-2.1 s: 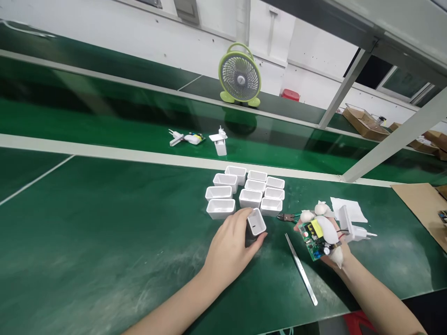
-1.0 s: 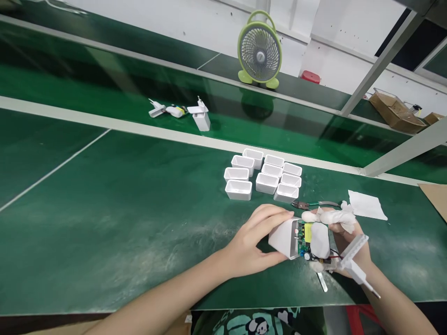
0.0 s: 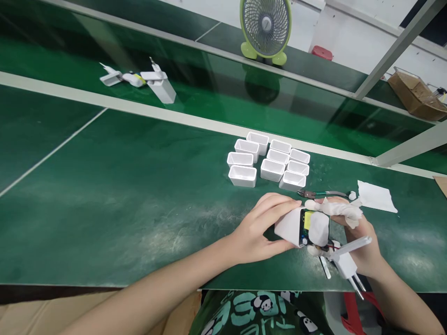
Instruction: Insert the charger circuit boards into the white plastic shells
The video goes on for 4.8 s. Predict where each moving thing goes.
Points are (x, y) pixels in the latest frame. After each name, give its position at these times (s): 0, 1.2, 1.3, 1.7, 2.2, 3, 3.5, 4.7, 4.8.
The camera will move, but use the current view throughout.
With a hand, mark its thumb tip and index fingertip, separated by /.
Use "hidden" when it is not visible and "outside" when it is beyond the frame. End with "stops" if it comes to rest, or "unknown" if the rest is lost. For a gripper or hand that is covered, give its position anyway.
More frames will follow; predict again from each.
white plastic charger shell: (289, 228) (293, 218) (292, 222) (289, 223) (287, 223) (288, 223) hidden (301, 234) (297, 230)
left hand: (301, 243)/(305, 205) (293, 222)/(303, 212) (289, 222)/(302, 218) (289, 225)/(295, 221) (296, 241)/(299, 221) (282, 236)/(290, 188) (268, 222)/(280, 187) (302, 258)/(303, 212) (300, 268)/(298, 204)
right hand: (316, 241)/(321, 216) (296, 228)/(297, 203) (296, 228)/(297, 204) (296, 231)/(290, 228) (297, 229)/(295, 212) (304, 234)/(292, 227) unknown

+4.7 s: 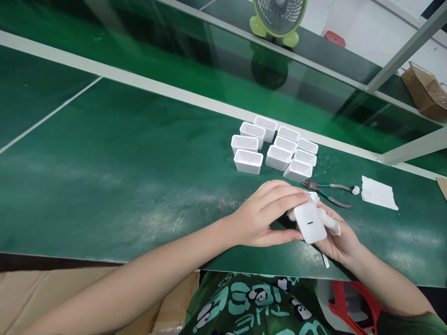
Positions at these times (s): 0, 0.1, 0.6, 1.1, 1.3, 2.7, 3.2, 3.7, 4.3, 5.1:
white plastic charger shell: (309, 222) (304, 219) (316, 222) (316, 217) (315, 216) (318, 221) (317, 220) (317, 222) (299, 202) hidden
charger circuit board with wired plug cap: hidden hidden (312, 219) (312, 214) (311, 213) (314, 221) (312, 220) (312, 221) (295, 199) hidden
metal tweezers: (325, 259) (325, 259) (325, 259) (325, 259) (325, 259) (325, 259) (325, 259) (325, 259) (301, 241) (346, 221)
left hand: (308, 246)/(313, 201) (307, 255)/(309, 193) (302, 263)/(308, 204) (293, 262)/(298, 204) (295, 271)/(295, 205) (289, 303)/(304, 212) (291, 296)/(303, 209) (288, 299)/(302, 210) (269, 212)/(281, 185) unknown

